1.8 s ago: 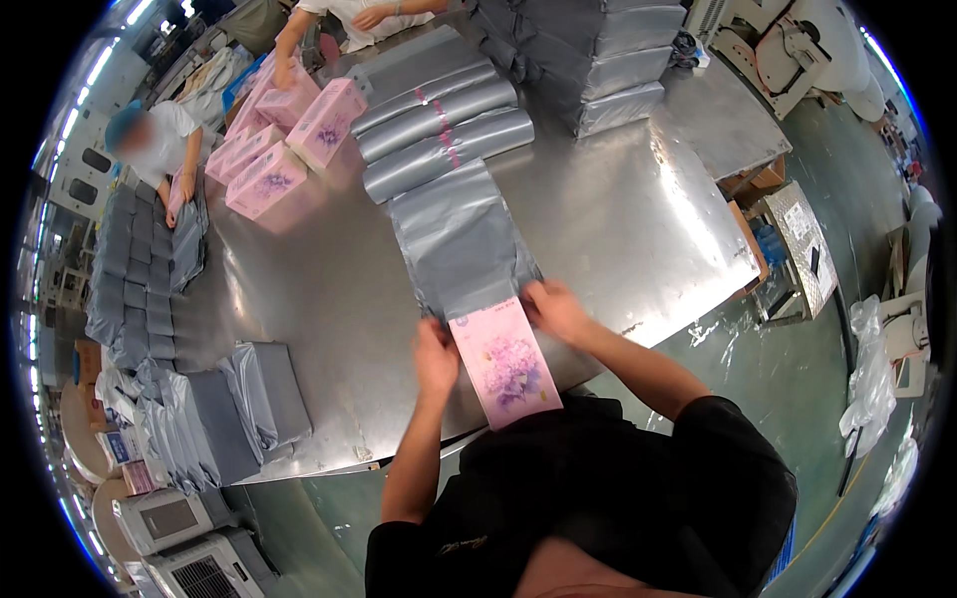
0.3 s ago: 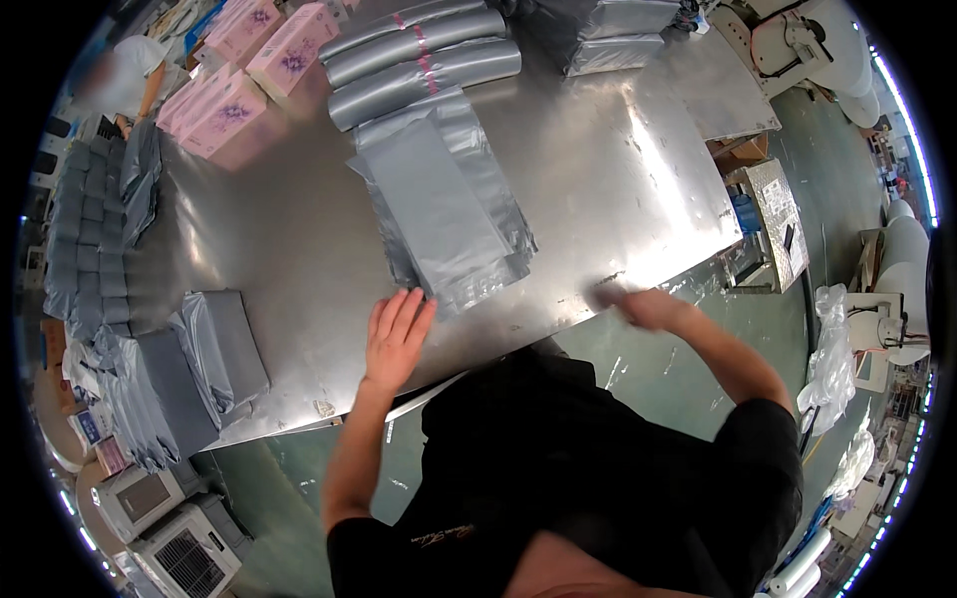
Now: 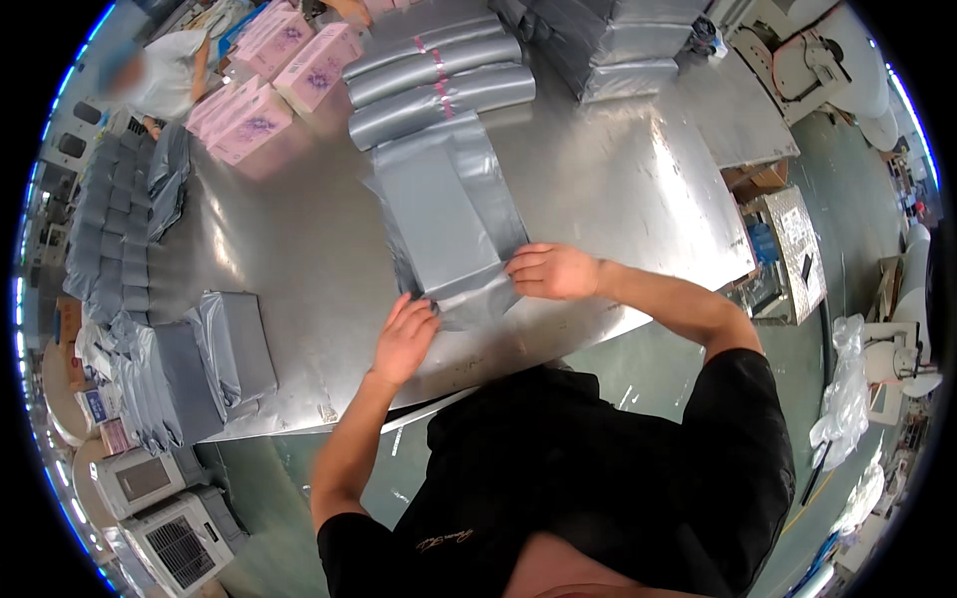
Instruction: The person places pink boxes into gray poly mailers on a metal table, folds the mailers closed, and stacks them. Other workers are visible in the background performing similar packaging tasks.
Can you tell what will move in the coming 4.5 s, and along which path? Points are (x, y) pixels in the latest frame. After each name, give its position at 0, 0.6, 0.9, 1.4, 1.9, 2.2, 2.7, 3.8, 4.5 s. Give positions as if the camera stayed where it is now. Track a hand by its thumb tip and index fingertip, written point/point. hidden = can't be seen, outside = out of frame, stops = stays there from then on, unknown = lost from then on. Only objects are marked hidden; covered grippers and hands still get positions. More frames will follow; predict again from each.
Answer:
gray poly mailer: (441, 224) (413, 275) (220, 337) (192, 351) stops
pink floral box: (317, 69) (317, 69) (317, 69) (319, 61) (301, 159) (384, 278) (484, 322) hidden hidden
gray poly mailer: hidden (430, 204) (430, 204) (430, 204) (430, 204) (430, 204) (457, 214) (468, 296) (443, 241)
left hand: (431, 329)/(434, 320) (388, 316)/(391, 301) (269, 394)/(268, 376) (275, 414)/(283, 401) (297, 324)/(316, 313) (374, 309)/(361, 277) (420, 275)/(423, 259) (448, 363)/(443, 349) (436, 346)/(439, 339)
right hand: (530, 288)/(517, 285) (459, 292)/(450, 265) (220, 365)/(238, 322) (295, 120)/(292, 97) (288, 191)/(292, 170) (423, 338)/(426, 276) (506, 347)/(518, 295) (527, 345)/(525, 336) (445, 344)/(438, 335)

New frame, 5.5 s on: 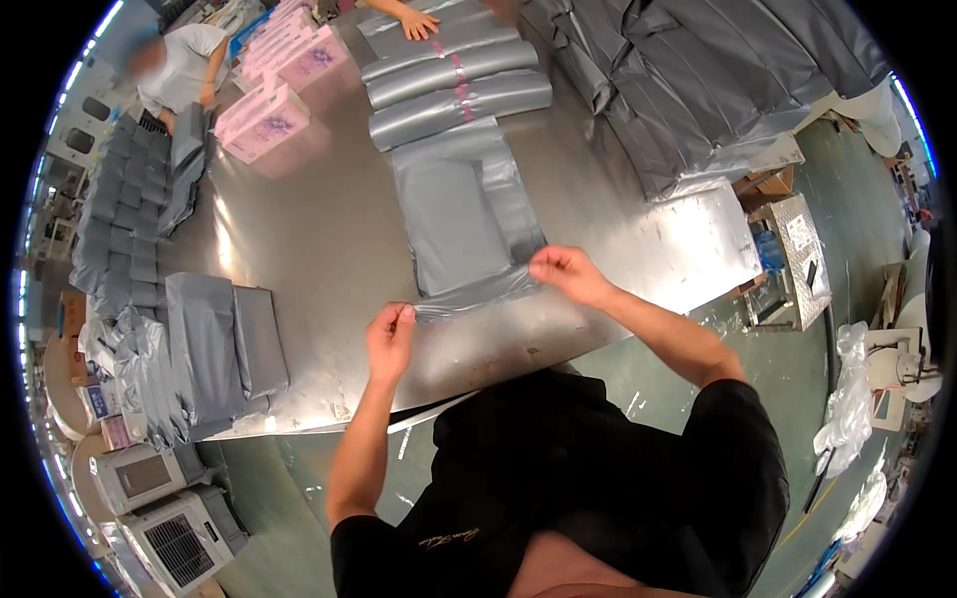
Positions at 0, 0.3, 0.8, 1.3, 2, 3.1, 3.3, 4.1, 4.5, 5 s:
gray poly mailer: (459, 235) (449, 227) (303, 297) (268, 332) stops
pink floral box: (266, 126) (266, 126) (266, 126) (256, 141) (503, 255) (489, 328) (485, 324) hidden hidden hidden
gray poly mailer: hidden hidden (460, 220) (460, 220) (441, 215) (464, 205) (455, 199) (468, 223) (472, 239) (470, 236)
left hand: (418, 315)/(418, 314) (421, 287)/(425, 290) (335, 381)/(350, 363) (372, 386)/(384, 374) (417, 296)/(415, 282) (433, 286)/(430, 274) (433, 279)/(417, 257) (454, 328)/(453, 325) (451, 341)/(453, 330) (438, 340)/(447, 330)
right hand: (533, 273)/(529, 275) (508, 260)/(512, 248) (321, 336)/(327, 305) (273, 128)/(268, 98) (535, 296)/(531, 265) (522, 262)/(522, 252) (517, 262)/(517, 252) (479, 307)/(481, 302) (511, 361)/(510, 355) (485, 350)/(479, 343)

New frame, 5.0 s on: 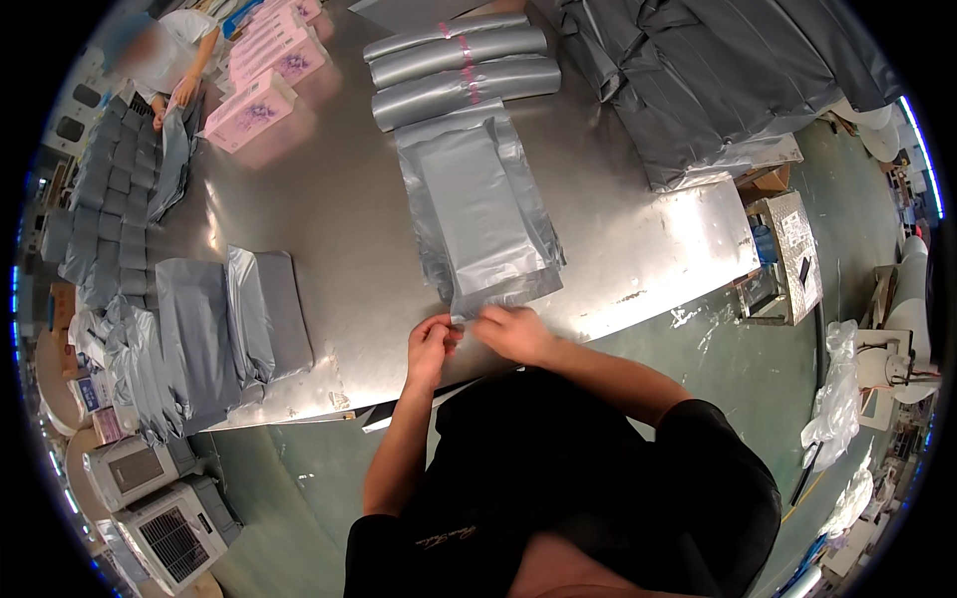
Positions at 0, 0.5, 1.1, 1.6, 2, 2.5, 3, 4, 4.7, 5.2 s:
gray poly mailer: (481, 221) (483, 215) (472, 222) (221, 303) (220, 326) stops
pink floral box: (248, 112) (248, 112) (248, 112) (248, 112) (249, 133) (310, 185) (529, 286) (495, 310) (485, 315) (481, 315)
gray poly mailer: hidden hidden hidden (452, 204) (452, 204) (452, 204) (460, 193) (480, 200) (481, 183) (471, 180)
left hand: (444, 327)/(453, 317) (451, 316)/(471, 300) (450, 276)/(447, 275) (296, 365)/(297, 336) (299, 396)/(299, 369) (357, 330)/(356, 320) (454, 261)/(452, 248) (440, 239)/(438, 238) (438, 265)/(440, 259) (438, 265)/(434, 240)
right hand: (492, 338)/(486, 331) (582, 280)/(560, 271) (531, 238)/(530, 221) (242, 343)/(251, 284) (261, 144)/(252, 116) (310, 175)/(308, 140) (572, 327)/(567, 287) (541, 353)/(541, 319) (531, 246)/(534, 238) (527, 249)/(528, 239)

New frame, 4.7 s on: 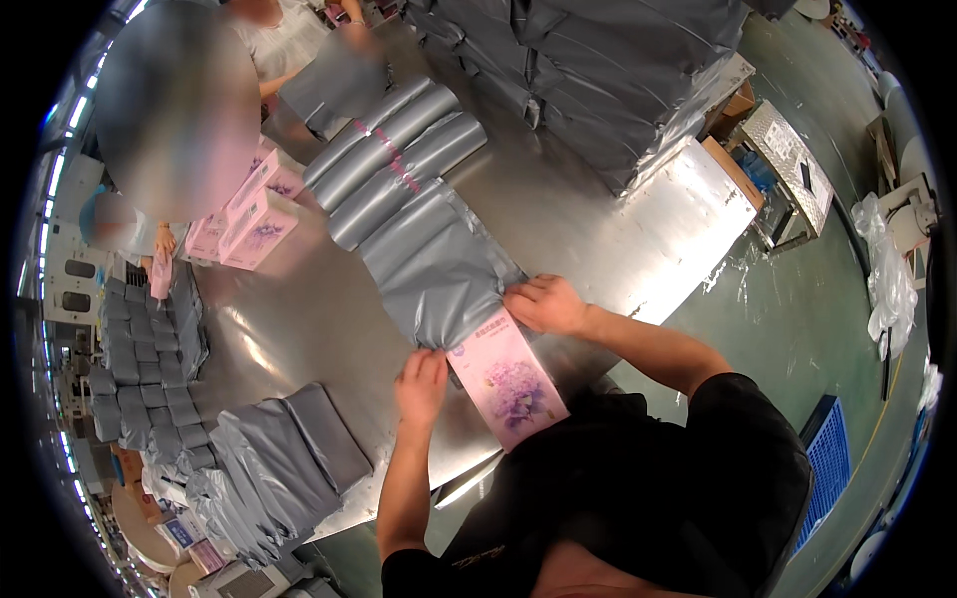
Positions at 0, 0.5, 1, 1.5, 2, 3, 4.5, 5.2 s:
pink floral box: (505, 378) (504, 376) (510, 383) (535, 415) hidden hidden hidden hidden
gray poly mailer: (444, 277) (440, 269) (449, 279) (491, 360) (455, 291) (504, 328) (465, 286) (326, 419)
left hand: (441, 358)/(440, 353) (447, 349)/(434, 330) (455, 368)/(452, 356) (493, 432)/(491, 421) (470, 381)/(463, 377) (522, 393)/(472, 358) (440, 329)/(444, 335) (403, 465)/(401, 450)
right hand: (517, 310)/(516, 301) (516, 310)/(513, 301) (524, 322)/(519, 290) (573, 388)/(548, 353) (494, 358)/(489, 355) (552, 405)/(549, 400) (519, 270)/(519, 268) (344, 444)/(329, 408)

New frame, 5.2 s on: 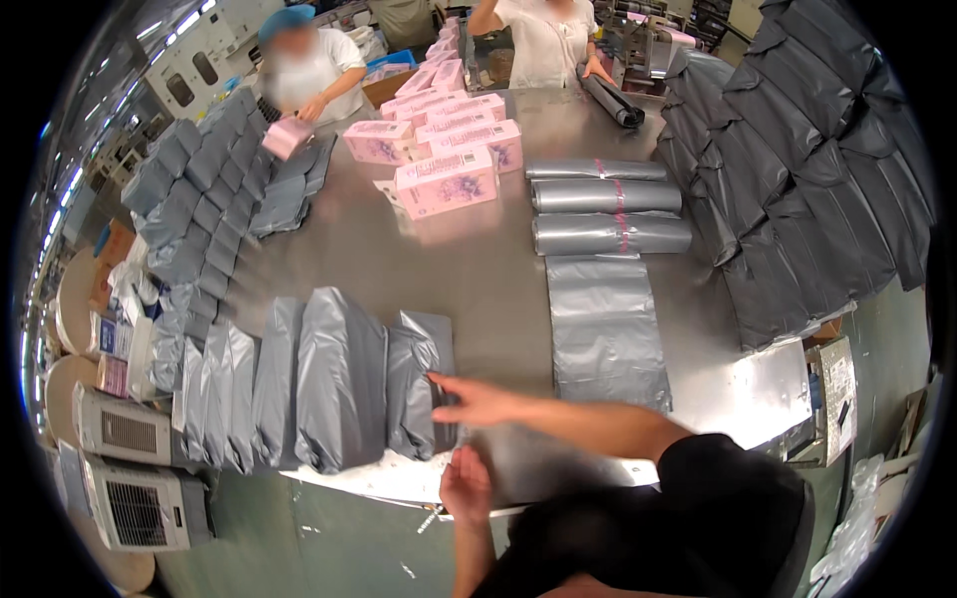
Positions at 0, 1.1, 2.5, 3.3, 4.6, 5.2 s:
pink floral box: (446, 184) (660, 404) hidden hidden hidden hidden
gray poly mailer: (607, 332) (606, 340) (608, 353) (616, 372) (615, 371) (611, 362)
left hand: (443, 468)/(457, 453) (578, 394)/(581, 381) (566, 436)/(563, 429) (570, 451)/(574, 443) (576, 456)/(591, 448) (582, 410)/(574, 403)
right hand: (436, 417)/(431, 374) (682, 421)/(675, 400) (642, 421)/(648, 415) (612, 468)/(610, 464) (673, 435)/(656, 433) (652, 390)/(649, 382)

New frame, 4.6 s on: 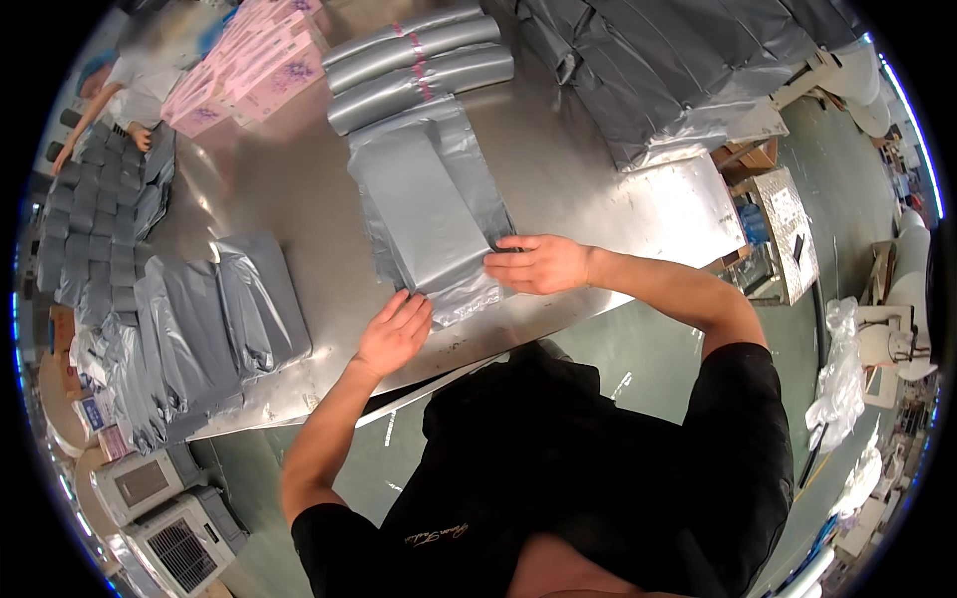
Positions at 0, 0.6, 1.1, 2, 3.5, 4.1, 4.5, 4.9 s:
gray poly mailer: (426, 221) (437, 214) (198, 309) (213, 317) stops
pink floral box: (278, 78) (278, 78) (278, 78) (251, 140) (463, 305) (462, 312) hidden hidden
gray poly mailer: hidden hidden (414, 196) (414, 196) (436, 184) (426, 193) (455, 276) (442, 224)
left hand: (419, 327)/(431, 314) (415, 275)/(411, 269) (305, 352)/(307, 334) (340, 318)/(334, 303) (406, 255)/(405, 249) (404, 283)/(398, 274) (426, 328)/(419, 317) (426, 314)/(422, 314)
right hand: (526, 281)/(498, 281) (493, 233)/(494, 225) (218, 338)/(221, 283) (273, 144)/(267, 103) (501, 260)/(502, 248) (488, 248)/(488, 237) (509, 300)/(500, 281) (465, 316)/(460, 302)

